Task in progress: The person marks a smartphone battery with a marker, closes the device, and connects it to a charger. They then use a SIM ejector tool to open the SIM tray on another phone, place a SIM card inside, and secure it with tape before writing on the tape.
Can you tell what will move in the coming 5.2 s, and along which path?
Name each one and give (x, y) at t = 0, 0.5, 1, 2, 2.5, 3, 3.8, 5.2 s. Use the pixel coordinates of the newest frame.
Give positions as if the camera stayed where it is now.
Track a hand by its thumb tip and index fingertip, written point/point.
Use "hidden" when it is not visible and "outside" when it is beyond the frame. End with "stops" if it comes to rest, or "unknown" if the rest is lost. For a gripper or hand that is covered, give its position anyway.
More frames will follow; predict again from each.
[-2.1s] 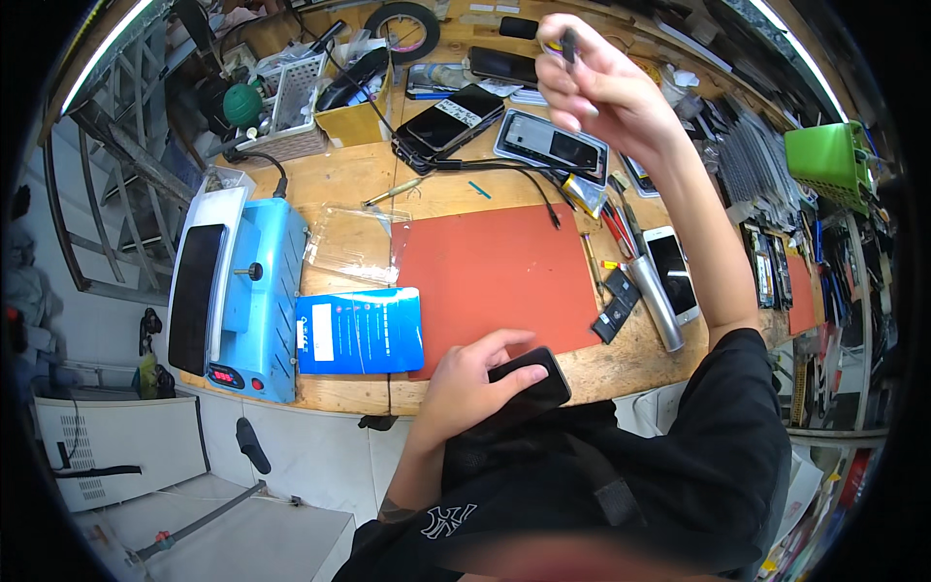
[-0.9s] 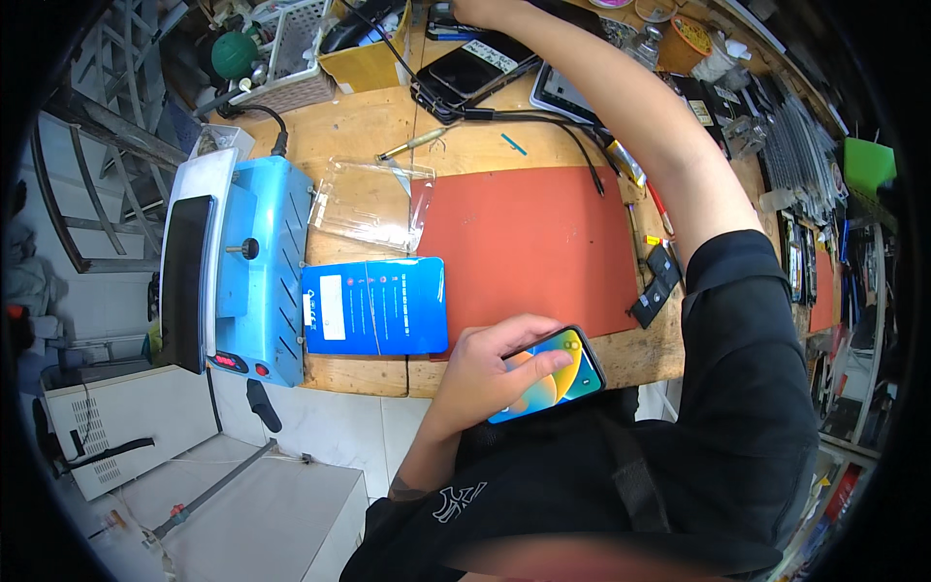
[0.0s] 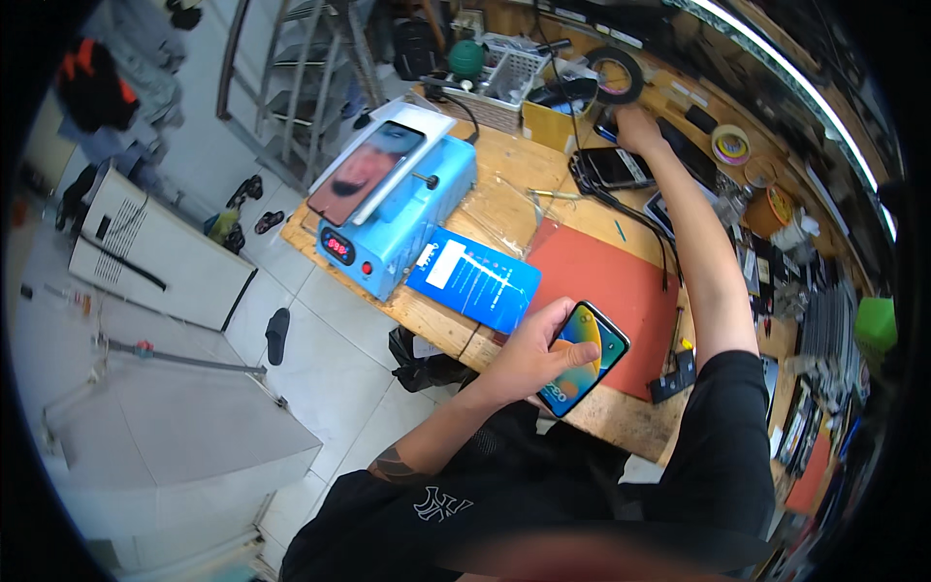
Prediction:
smartphone with colorful lock screen: (580, 358) (638, 297) (657, 309) (602, 284) (609, 287) (601, 288) (611, 292) (632, 294)
silver precision screwdriver: hidden hidden (724, 175) (675, 303) (694, 303) (745, 238) (702, 248) (712, 255)
left hand: (599, 346)/(597, 318) (650, 306)/(647, 275) (662, 323)/(675, 304) (627, 272)/(628, 262) (642, 279)/(641, 270) (627, 267)/(627, 262) (628, 296)/(637, 271) (656, 307)/(654, 298)
right hand: (624, 132)/(619, 122) (622, 143)/(621, 126) (722, 164)/(727, 153) (691, 292)/(685, 278) (712, 291)/(707, 277) (778, 220)/(785, 187) (738, 227)/(739, 196) (733, 244)/(742, 181)

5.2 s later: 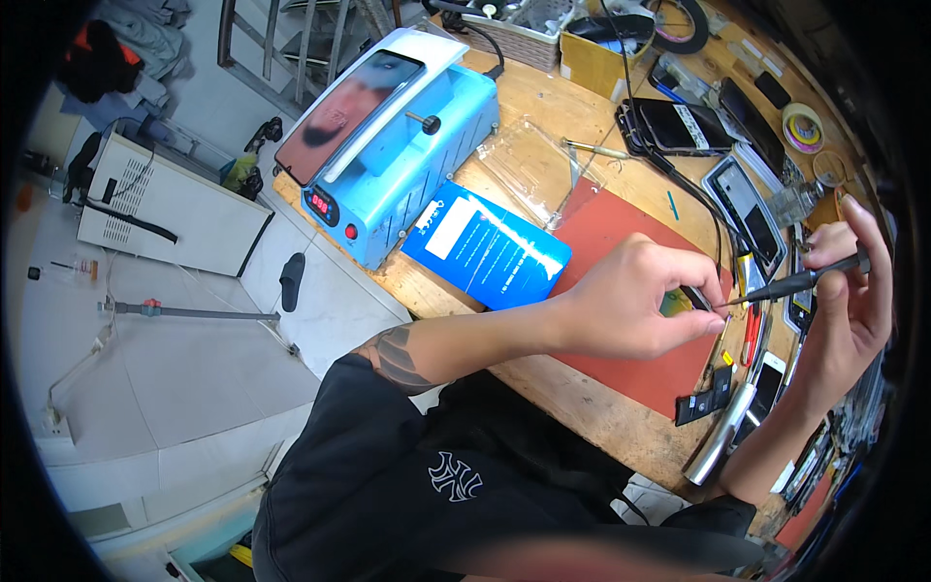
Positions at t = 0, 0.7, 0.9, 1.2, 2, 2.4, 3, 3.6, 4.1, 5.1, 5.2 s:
smartphone with colorful lock screen: (684, 301) (683, 305) (679, 311) (672, 306) (664, 299) (662, 300) (651, 286) (635, 272) (656, 289) (678, 304) (678, 304)
silver precision screwdriver: (796, 282) (795, 289) (796, 296) (802, 288) (811, 292) (811, 287) (799, 289) (706, 267) (794, 263) (753, 262) (753, 262)
left hand: (710, 326)/(710, 312) (705, 330)/(707, 318) (698, 334)/(703, 322) (696, 327)/(700, 315) (696, 317)/(698, 302) (696, 317)/(700, 301) (680, 237)/(680, 237) (659, 198)/(657, 212) (683, 249)/(685, 231) (689, 289)/(717, 246) (689, 288)/(715, 245)
right hand: (826, 278)/(846, 193) (837, 279)/(851, 189) (831, 295)/(843, 184) (832, 268)/(850, 181) (795, 291)/(831, 199) (793, 281)/(838, 185) (814, 274)/(873, 242) (701, 260)/(722, 226) (814, 257)/(839, 233) (786, 257)/(794, 227) (787, 258)/(794, 228)

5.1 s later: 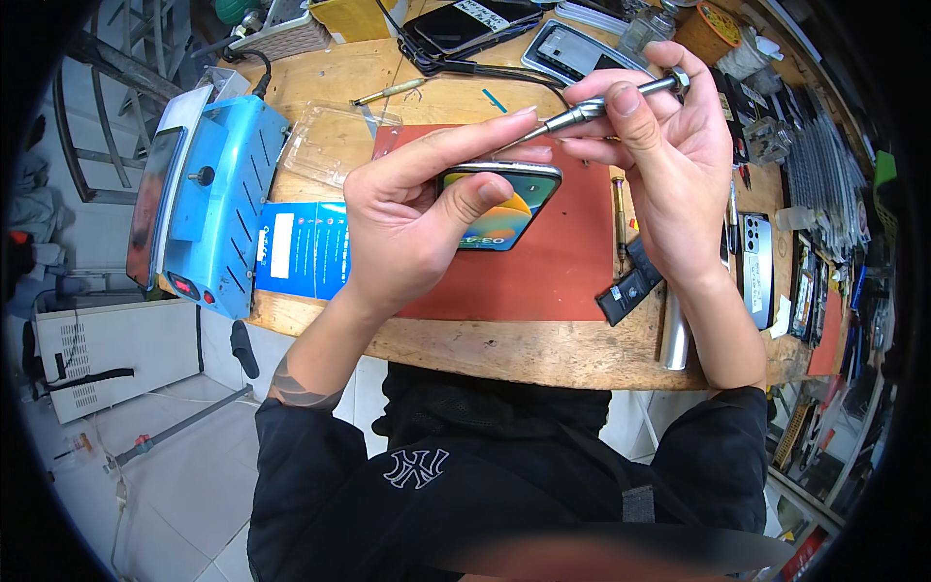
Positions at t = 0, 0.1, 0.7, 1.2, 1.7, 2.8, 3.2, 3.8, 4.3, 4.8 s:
smartphone with colorful lock screen: (502, 208) (502, 208) (504, 210) (503, 212) (510, 217) (514, 213) (531, 202) stops
silver precision screwdriver: (589, 111) (590, 111) (600, 114) (621, 124) (660, 136) (620, 96) (586, 80) (592, 75) (575, 86) (582, 82)
left hand: (506, 184)/(520, 117) (506, 183)/(518, 118) (508, 185)/(522, 124) (512, 189)/(523, 136) (522, 200)/(535, 159) (534, 193)/(546, 160) (549, 199)/(564, 173) (550, 197)/(565, 171) unknown
right hand: (623, 82)/(633, 47) (625, 82)/(633, 47) (631, 92)/(644, 48) (647, 112)/(682, 45) (667, 140)/(747, 17) (678, 94)/outside outside outside (605, 13)/outside (592, 29)/outside

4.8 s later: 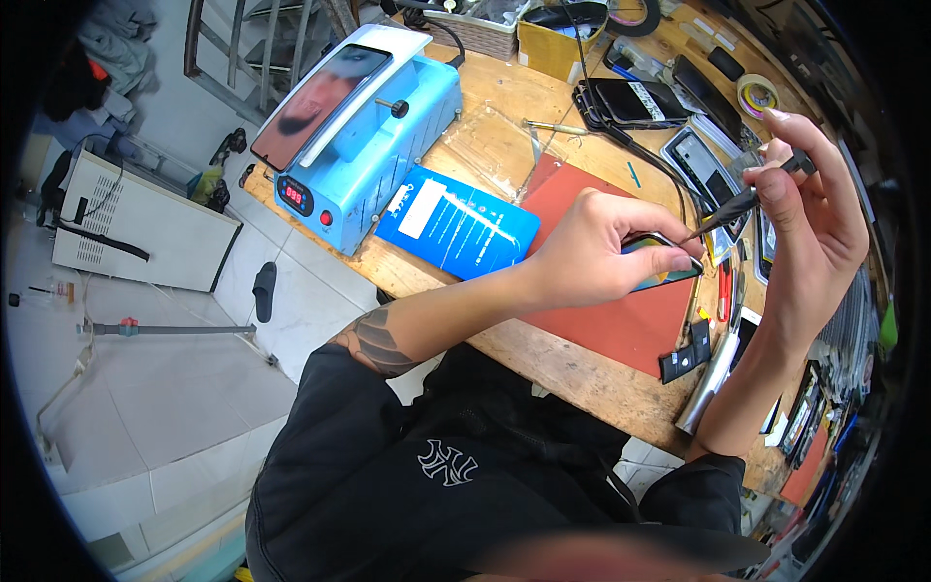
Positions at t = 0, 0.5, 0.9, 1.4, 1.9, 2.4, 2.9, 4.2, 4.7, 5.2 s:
smartphone with colorful lock screen: (659, 262) (661, 259) (642, 260) (646, 254) (636, 238) (623, 209) (648, 265) (628, 233) (644, 239) (650, 263)
silver precision screwdriver: (745, 201) (744, 198) (780, 198) (754, 186) (742, 218) (733, 239) (726, 254) (693, 293) stops
black L-shaped phone battery: (687, 355) (687, 355) (687, 355) (687, 355) (687, 355) (682, 354) (673, 286) (636, 207) (656, 209) (660, 236)
left hand: (676, 264)/(690, 250) (674, 259)/(688, 245) (663, 246)/(678, 227) (665, 234)/(678, 218) (647, 246)/(661, 208) (631, 216)/(639, 189) (658, 222)/(665, 238) (636, 198)/(641, 205) (660, 241)/(651, 202) (662, 235)/(660, 219)
right hand: (764, 177)/(774, 113) (776, 170)/(774, 100) (763, 144)/(768, 77) (762, 156)/(763, 104) (808, 199)/(813, 161) (686, 363)/(701, 320) (675, 289)/(695, 249) (805, 167)/(809, 168) (772, 211)/(770, 206) (683, 250)/(675, 233)

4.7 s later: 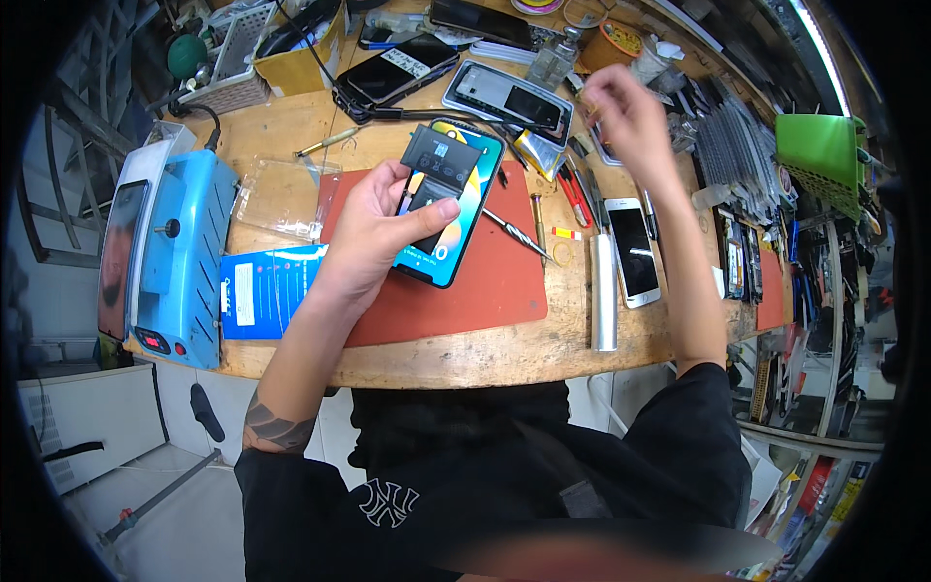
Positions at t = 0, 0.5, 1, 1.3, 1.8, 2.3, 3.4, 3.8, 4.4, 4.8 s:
smartphone with colorful lock screen: (447, 205) (469, 223) (495, 262) (493, 262) (496, 276) (491, 271) (428, 198) (438, 240) (420, 275) (420, 273)
black L-shaped phone battery: (435, 175) (452, 199) (490, 245) (492, 245) (497, 264) (495, 255) (415, 170) (437, 211) (434, 259) (429, 259)
yellow rubber band: hidden hidden (484, 190) (482, 196) (493, 212) hidden (441, 197) (440, 233) (432, 272) (431, 266)
left hand: (458, 202)/(441, 163) (456, 195)/(459, 174) (493, 251)/(475, 195) (500, 253)/(481, 196) (507, 267)/(497, 215) (504, 255)/(499, 229) (404, 170)/(397, 154) (435, 214)/(428, 200) (436, 258)/(429, 235) (432, 236)/(423, 229)
right hand: (591, 95)/(588, 91) (503, 187)/(487, 175) (490, 205)/(483, 174) (497, 204)/(489, 184) (487, 215)/(488, 196) (507, 213)/(498, 194) (498, 255)/(478, 222) (558, 30)/(557, 18) outside outside

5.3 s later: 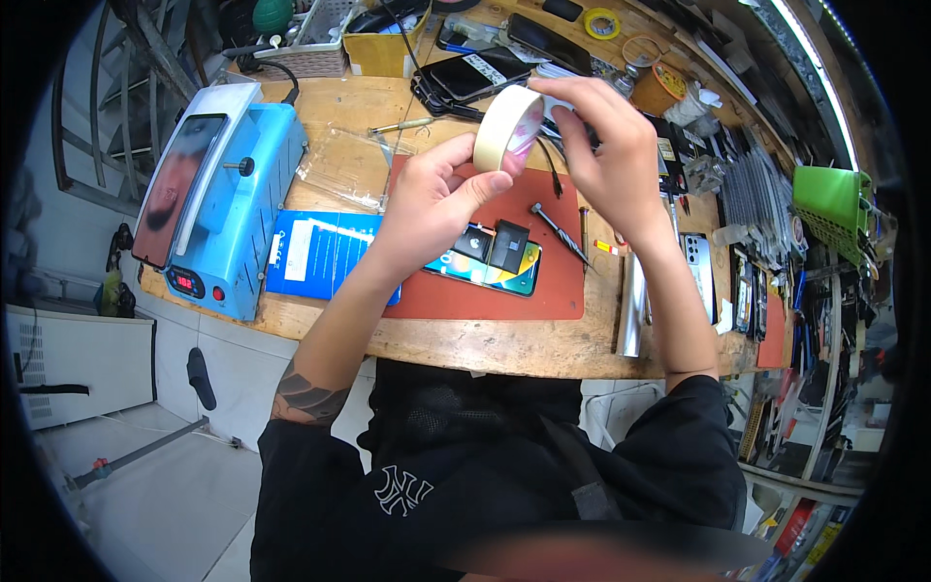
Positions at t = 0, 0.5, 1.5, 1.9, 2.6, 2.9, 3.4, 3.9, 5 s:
roll of masking tape: (509, 131) (480, 130) (488, 142) (487, 145) (458, 100) (526, 78) (511, 82) (494, 39) (591, 12)
strip of masking tape: hidden hidden hidden hidden (548, 111) (645, 89) (667, 101) (617, 120) (595, 259)
left hand: (505, 175)/(509, 160) (488, 179)/(484, 165) (501, 187)/(492, 171) (514, 187)/(497, 170) (494, 122)/(451, 130) (539, 121)/(506, 114) (575, 110)/(483, 95) (535, 93)/(508, 80) outside/(587, 2)
right hand: (551, 107)/(545, 88) (512, 135)/(512, 104) (531, 144)/(520, 110) (520, 128)/(521, 112) (611, 104)/(613, 108) (703, 79)/(691, 89) (765, 114)/(731, 109) (718, 145)/(696, 140) (595, 251)/(594, 230)

